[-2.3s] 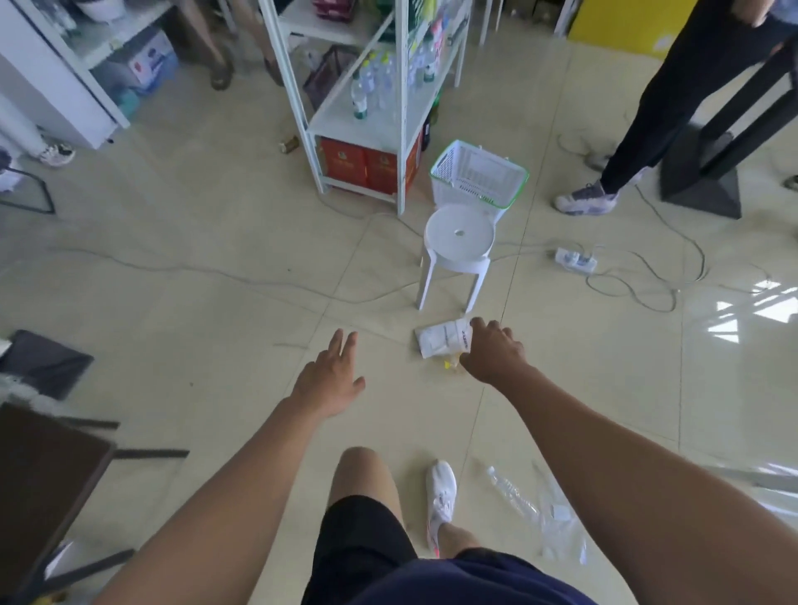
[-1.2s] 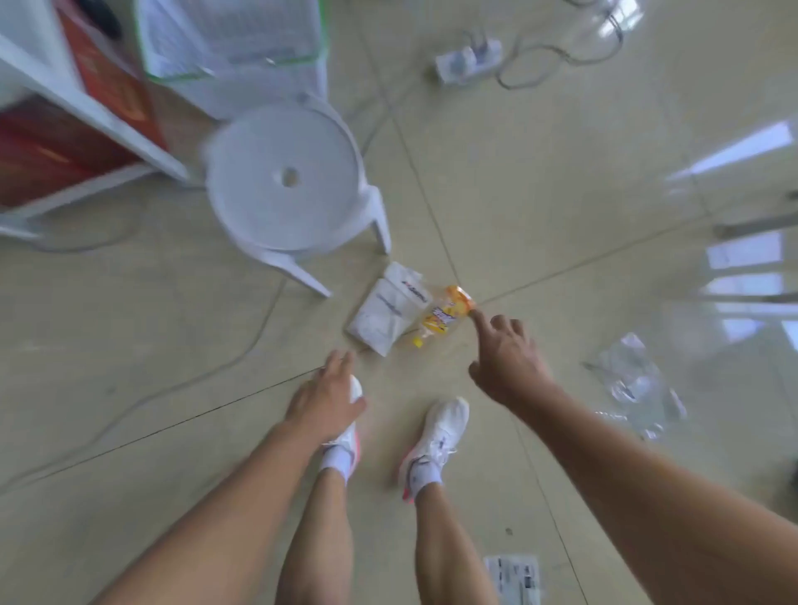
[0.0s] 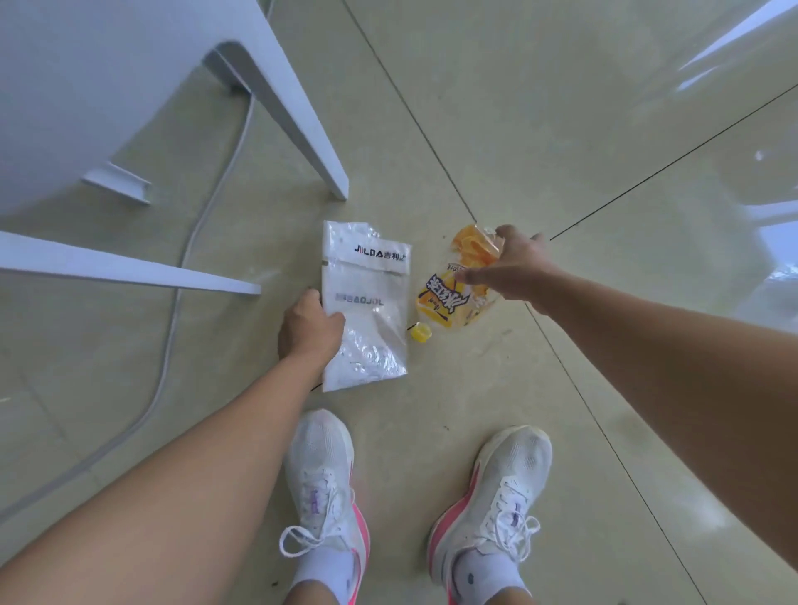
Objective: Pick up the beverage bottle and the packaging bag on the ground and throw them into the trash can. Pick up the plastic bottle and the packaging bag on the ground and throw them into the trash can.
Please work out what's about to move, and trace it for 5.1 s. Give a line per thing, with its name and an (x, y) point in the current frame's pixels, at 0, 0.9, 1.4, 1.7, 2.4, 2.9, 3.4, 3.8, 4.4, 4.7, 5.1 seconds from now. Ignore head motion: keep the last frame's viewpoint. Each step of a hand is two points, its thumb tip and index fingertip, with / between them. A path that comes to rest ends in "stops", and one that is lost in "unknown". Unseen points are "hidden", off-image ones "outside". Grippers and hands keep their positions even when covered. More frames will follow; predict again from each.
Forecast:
orange-labeled beverage bottle: (456, 282) hidden hidden hidden hidden hidden outside outside outside stops
white packaging bag with black logo: (365, 306) hidden hidden hidden hidden hidden outside outside outside stops

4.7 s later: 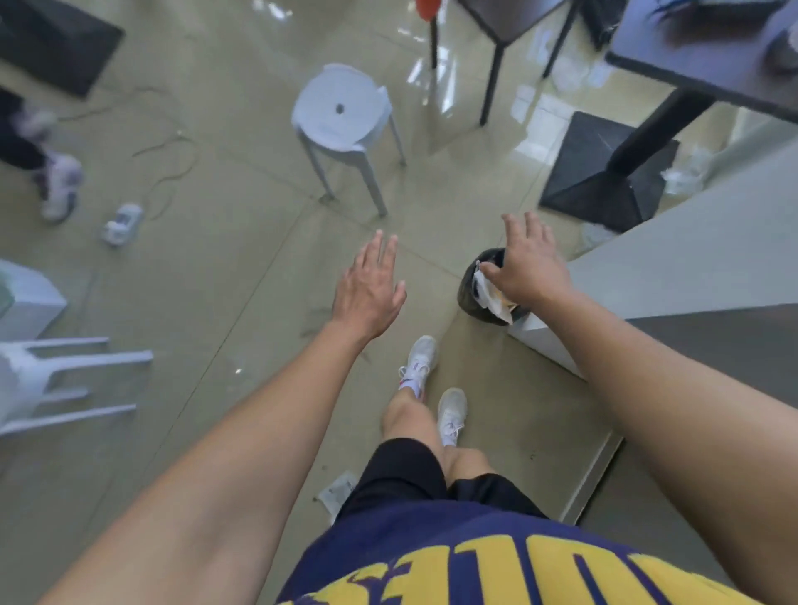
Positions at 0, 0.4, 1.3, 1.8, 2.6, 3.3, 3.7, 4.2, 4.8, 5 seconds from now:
clear ribbed plastic bottle: (313, 371) (313, 371) (313, 371) (313, 371) (313, 371) (313, 371) (313, 371) (322, 367) (343, 348) (369, 332)
transparent packaging bag: (342, 329) (342, 329) (342, 329) (342, 329) (342, 329) (342, 329) (342, 329) (341, 327) (352, 303) (374, 279)
left hand: (401, 284)/(387, 239) (247, 371)/(205, 335) outside outside outside (242, 326)/(278, 331) (321, 318)/(342, 325) (333, 317)/(334, 321) (331, 299)/(331, 301) (349, 272)/(354, 278)
right hand: (484, 261)/(510, 211) (362, 310)/(360, 251) (41, 425)/(21, 372) outside (8, 492)/(54, 474) (260, 389)/(290, 381) (302, 370)/(323, 374) (311, 362)/(322, 371) (326, 334)/(348, 348) (347, 316)/(396, 335)

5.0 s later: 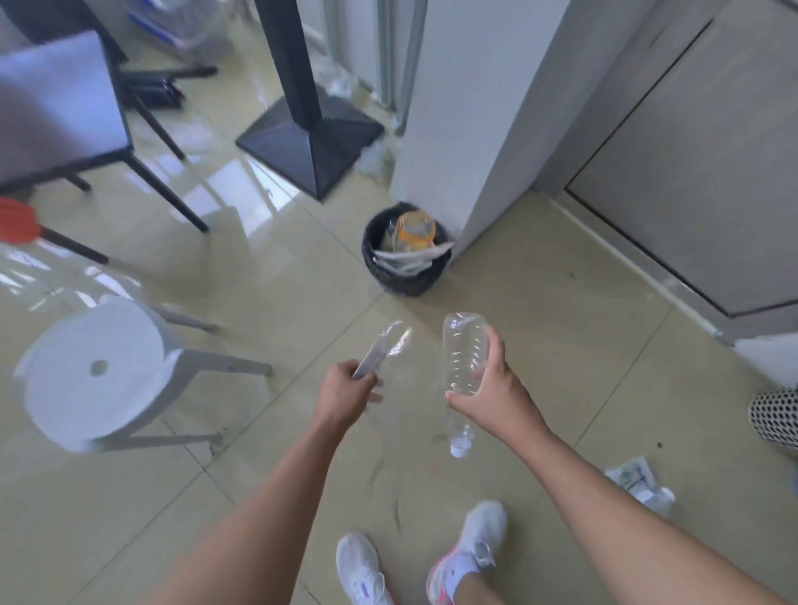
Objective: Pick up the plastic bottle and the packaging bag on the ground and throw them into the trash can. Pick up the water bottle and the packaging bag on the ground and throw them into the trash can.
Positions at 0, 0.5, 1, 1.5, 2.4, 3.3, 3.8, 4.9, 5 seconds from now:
clear ribbed plastic bottle: (464, 374) (435, 265) (403, 236) (381, 239) hidden (402, 242) (402, 242) hidden hidden
transparent packaging bag: (383, 355) (394, 262) (380, 230) hidden hidden hidden hidden hidden hidden
white and green packaging bag with barcode: (630, 479) (630, 479) (630, 479) (630, 479) (630, 479) (630, 479) (630, 479) (630, 479) (626, 496)
left hand: (370, 383)/(379, 379) (381, 260)/(385, 262) (364, 232)/(369, 233) (361, 228)/(357, 234) (408, 219)/(412, 157) outside outside (622, 494)/(611, 463) (619, 491)/(609, 465)
right hand: (445, 394)/(487, 325) (428, 272)/(439, 203) (383, 209)/(392, 198) (374, 223)/(384, 223) (495, 180)/(515, 151) outside outside (652, 496)/(665, 514) (648, 494)/(658, 510)

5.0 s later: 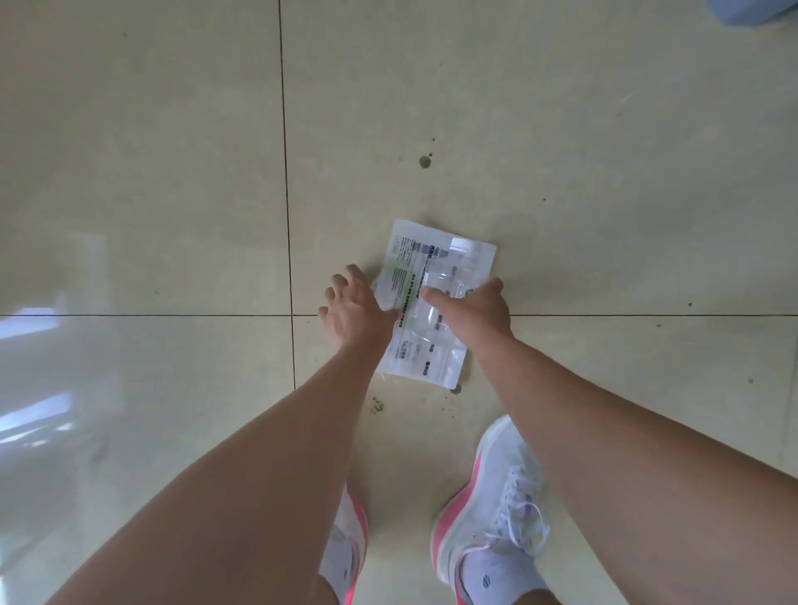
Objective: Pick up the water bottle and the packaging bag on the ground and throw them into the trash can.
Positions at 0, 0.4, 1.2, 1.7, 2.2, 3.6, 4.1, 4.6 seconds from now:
small squat water bottle with white cap: (446, 289) (484, 283) hidden hidden hidden outside outside outside
white and green packaging bag with barcode: (421, 304) (378, 297) hidden hidden hidden outside outside outside
left hand: (400, 310)/(360, 281) (339, 307)/(334, 306) unknown
right hand: (426, 286)/(475, 286) (450, 274)/(516, 257) unknown

